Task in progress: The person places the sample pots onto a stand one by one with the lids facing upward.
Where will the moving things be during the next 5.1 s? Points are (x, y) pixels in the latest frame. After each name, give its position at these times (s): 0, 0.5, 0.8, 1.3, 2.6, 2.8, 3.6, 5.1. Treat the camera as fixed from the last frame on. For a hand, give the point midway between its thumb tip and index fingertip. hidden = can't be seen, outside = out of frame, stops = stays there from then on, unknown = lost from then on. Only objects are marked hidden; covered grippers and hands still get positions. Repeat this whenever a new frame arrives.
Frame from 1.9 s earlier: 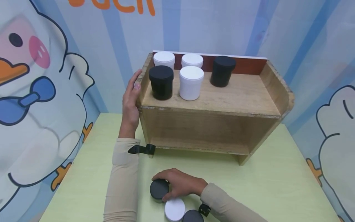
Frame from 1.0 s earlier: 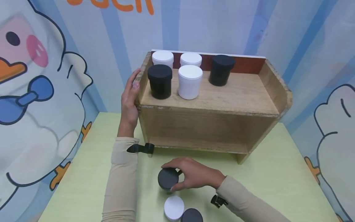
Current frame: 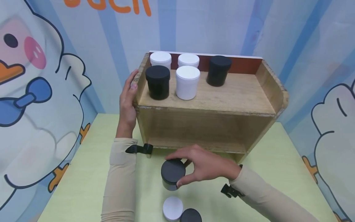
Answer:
black sample pot: (173, 173) (175, 172) (177, 170) (181, 163) (211, 119) (214, 110) (221, 86) (219, 85)
right hand: (171, 167) (172, 166) (174, 164) (178, 157) (209, 114) (211, 105) (218, 80) (221, 79)

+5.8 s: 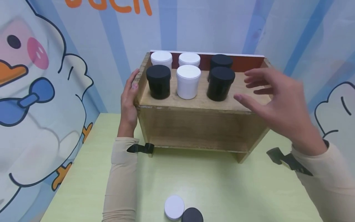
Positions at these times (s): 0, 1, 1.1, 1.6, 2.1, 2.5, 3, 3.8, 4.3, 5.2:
black sample pot: (192, 216) (192, 216) (192, 216) (192, 216) (192, 216) (192, 216) (193, 216) (196, 212) (202, 200) (209, 185)
right hand: (233, 89) (201, 154) (197, 161) (190, 188) (190, 202) (188, 208) (188, 209) (192, 204) (197, 192) (205, 178)

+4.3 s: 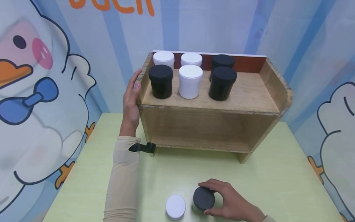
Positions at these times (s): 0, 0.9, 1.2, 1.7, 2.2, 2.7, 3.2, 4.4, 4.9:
black sample pot: (204, 199) (211, 184) (213, 181) (217, 175) (220, 172) (225, 165) (230, 156) (243, 125) (249, 108)
right hand: (199, 191) (206, 177) (208, 174) (212, 169) (215, 166) (219, 159) (224, 150) (238, 119) (244, 104)

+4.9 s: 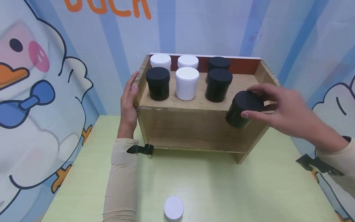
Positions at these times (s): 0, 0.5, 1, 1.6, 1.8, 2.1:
black sample pot: (244, 109) (248, 96) (251, 87) (247, 75) (245, 74) hidden
right hand: (240, 105) (243, 91) (246, 81) (243, 70) (241, 68) unknown

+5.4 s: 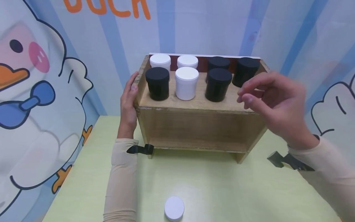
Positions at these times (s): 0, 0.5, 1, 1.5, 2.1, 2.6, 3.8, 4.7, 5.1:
right hand: (238, 95) (223, 116) (210, 134) (203, 144) (198, 156) (195, 163) (182, 183) (174, 198) (172, 201)

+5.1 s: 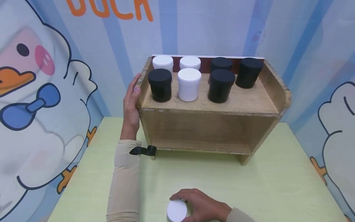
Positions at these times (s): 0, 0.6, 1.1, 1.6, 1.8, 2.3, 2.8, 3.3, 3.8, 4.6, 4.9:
white sample pot: (177, 211) (176, 211) (176, 211) (180, 206) (182, 204) (187, 200) (190, 197) (192, 191) (195, 185) (198, 179) (199, 176)
right hand: (174, 203) (174, 203) (173, 204) (177, 199) (180, 197) (184, 194) (186, 191) (189, 185) (192, 180) (195, 173) (195, 171)

